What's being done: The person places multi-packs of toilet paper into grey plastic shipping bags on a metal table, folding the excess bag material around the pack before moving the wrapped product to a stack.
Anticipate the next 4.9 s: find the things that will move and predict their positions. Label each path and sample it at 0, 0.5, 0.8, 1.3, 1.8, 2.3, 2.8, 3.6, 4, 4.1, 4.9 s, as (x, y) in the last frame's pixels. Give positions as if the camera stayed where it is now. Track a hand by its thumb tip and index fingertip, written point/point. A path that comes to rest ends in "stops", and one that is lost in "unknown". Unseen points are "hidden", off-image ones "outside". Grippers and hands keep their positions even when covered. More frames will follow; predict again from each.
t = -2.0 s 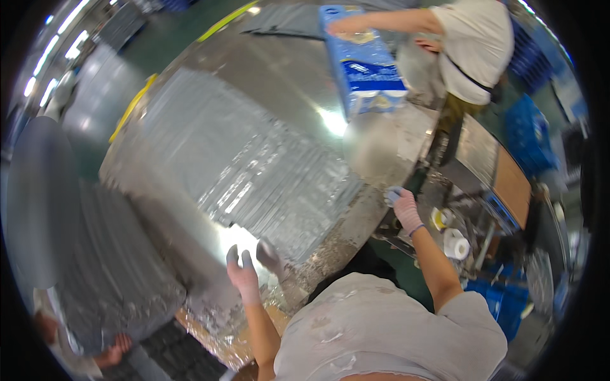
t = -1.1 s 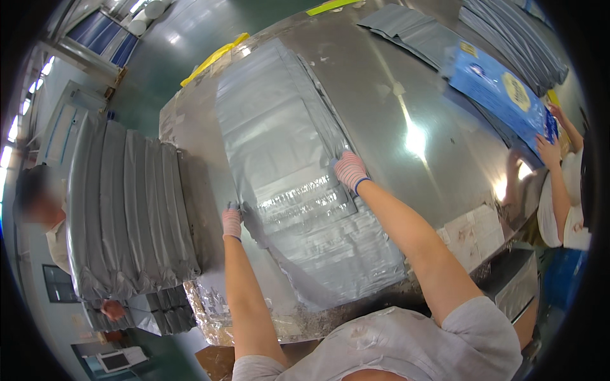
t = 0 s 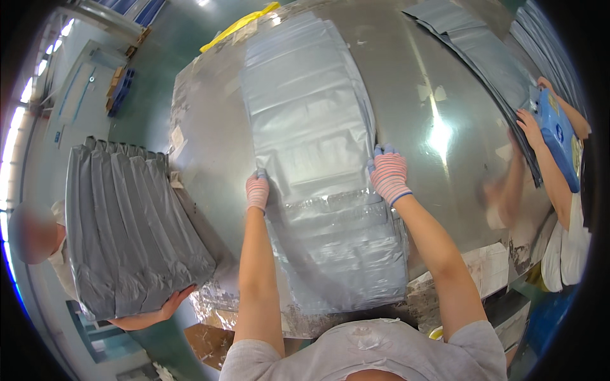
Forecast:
stack of flat grey plastic bags: (316, 164) (325, 180) (328, 179) (334, 176) (341, 168) (337, 168) (341, 171) stops
blue toilet paper multi-pack: hidden hidden hidden hidden hidden (497, 358) (497, 358) (493, 366) (488, 342) (477, 334) (392, 185)
left hand: (263, 170)/(259, 175) (267, 189)/(265, 191) (267, 196)/(264, 198) (292, 196)/(282, 202) (298, 171)/(289, 178) (289, 203)/(278, 204) (307, 277)/(305, 270) (303, 268)/(300, 265) (309, 271)/(306, 269) (309, 271)/(305, 268) (331, 293)/(329, 288)
right hand: (372, 163)/(380, 155) (380, 173)/(386, 170) (385, 187)/(398, 185) (389, 202)/(398, 203) (396, 180)/(402, 184) (398, 222)/(412, 206) (382, 292)/(397, 278) (490, 322)/(493, 318) (487, 300)/(491, 298) (461, 284)/(468, 281) (471, 219)/(480, 213)

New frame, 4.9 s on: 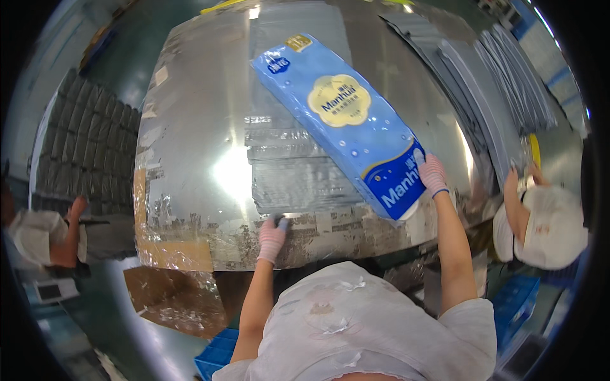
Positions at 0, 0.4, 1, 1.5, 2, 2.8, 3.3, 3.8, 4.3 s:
blue toilet paper multi-pack: (348, 124) (340, 141) (316, 180) (306, 209) (306, 214) (295, 208) (298, 189) stops
left hand: (285, 219)/(283, 217) (326, 246)/(327, 237) (283, 278)/(288, 273) (270, 295)/(276, 293) (269, 303)/(274, 302) (245, 202)/(243, 194) (258, 115)/(258, 110) (250, 92)/(248, 91) (260, 114)/(262, 118)
right hand: (418, 150)/(425, 154) (387, 183)/(391, 191) (342, 239)/(352, 241) (331, 310)/(330, 298) (323, 308)/(321, 301) (347, 152)/(349, 151) (341, 93)/(341, 92) (338, 88)/(341, 86) (341, 113)/(341, 110)

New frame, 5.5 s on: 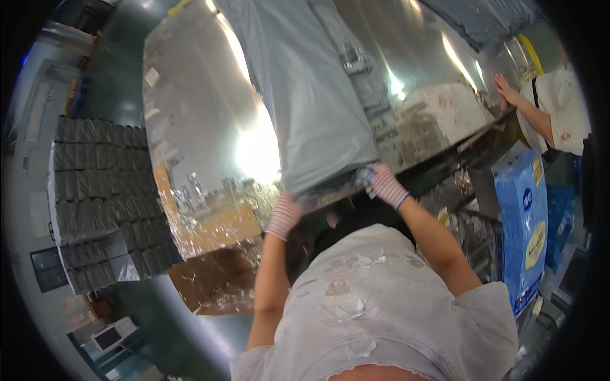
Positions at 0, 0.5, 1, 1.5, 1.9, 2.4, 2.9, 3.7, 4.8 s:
grey plastic shipping bag: (310, 90) (317, 105) (319, 118) (325, 123) (326, 119) (317, 104) (311, 98) (305, 80) (188, 100)
left hand: (304, 200)/(305, 196) (344, 186)/(335, 176) (382, 186)/(378, 180) (224, 293)/(222, 293) (253, 221)/(226, 205) (329, 173)/(309, 138) (284, 175)/(284, 169) (276, 125)/(299, 127) (231, 147)/(216, 133)
right hand: (365, 177)/(362, 179) (389, 177)/(388, 173) (391, 185)/(384, 180) (407, 177)/(404, 171) (392, 170)/(396, 171) (397, 150)/(393, 154) (381, 129)/(377, 136) (369, 110)/(361, 118) (253, 167)/(256, 148)

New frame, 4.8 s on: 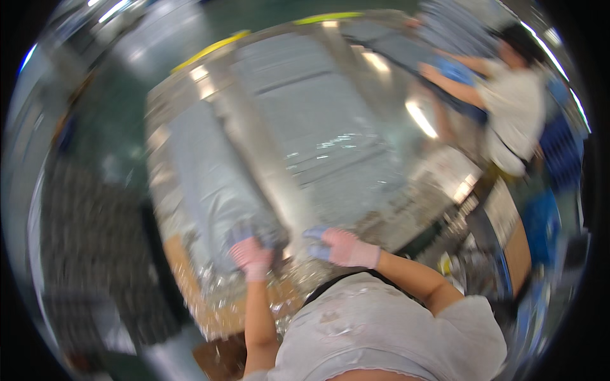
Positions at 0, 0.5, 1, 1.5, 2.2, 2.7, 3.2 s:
grey plastic shipping bag: (219, 181) (191, 165) (194, 158) stops
blue toilet paper multi-pack: hidden (541, 281) (539, 265) (531, 223) (417, 123) (376, 138) (380, 173)
left hand: (267, 232)/(248, 218) (221, 203)/(208, 197) (327, 235)/(309, 220) (328, 235)/(313, 220) (330, 231)/(315, 220) (355, 218)/(337, 211) (369, 209)/(357, 216)
right hand: (310, 252)/(305, 234) (364, 237)/(361, 231) (502, 251)/(500, 248) (484, 205)/(483, 203) (311, 131)/(309, 142) (419, 135)/(425, 135) (404, 169)/(413, 180)

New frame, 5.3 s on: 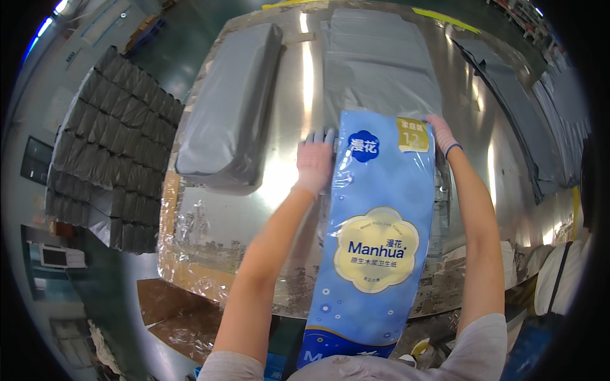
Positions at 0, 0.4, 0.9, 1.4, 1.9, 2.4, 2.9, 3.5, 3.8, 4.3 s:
grey plastic shipping bag: (381, 86) (383, 100) (376, 158) (375, 226) (365, 237) (360, 242) (360, 247) (363, 244) (369, 234) (369, 243)
left hand: (328, 156)/(328, 143) (329, 133)/(323, 125) (307, 255)/(304, 253) (321, 332)/(328, 323) (279, 332)/(279, 332) (352, 334)/(353, 324) (335, 345)/(335, 340) (159, 325)/(159, 324) (156, 326)/(153, 323) (134, 316)/(132, 311)
right hand: (419, 122)/(419, 126) (433, 155)/(434, 148) (410, 263)/(412, 256) (367, 341)/(368, 332) (388, 340)/(398, 326) (373, 334)/(370, 327) (372, 336)/(370, 327) (384, 330)/(382, 322) (391, 325)/(390, 316) (393, 328)/(396, 314)

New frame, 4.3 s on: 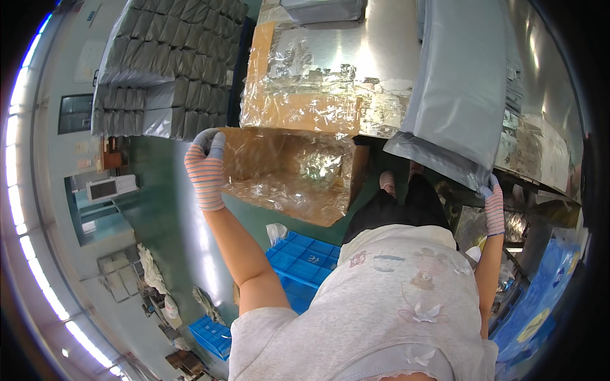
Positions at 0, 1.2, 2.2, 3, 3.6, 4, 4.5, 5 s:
grey plastic shipping bag: (459, 90) (455, 63) (462, 20) outside outside outside stops
left hand: (222, 134)/(219, 131) (396, 114)/(389, 107) (426, 34)/(438, 46) outside (305, 9)/(321, 9) outside (445, 15)/outside outside
right hand: (482, 185)/(483, 171) (493, 135)/(489, 135) (510, 79)/(495, 80) outside outside/(334, 4) outside/(352, 0) (474, 130)/(469, 127) (494, 162)/(491, 162)

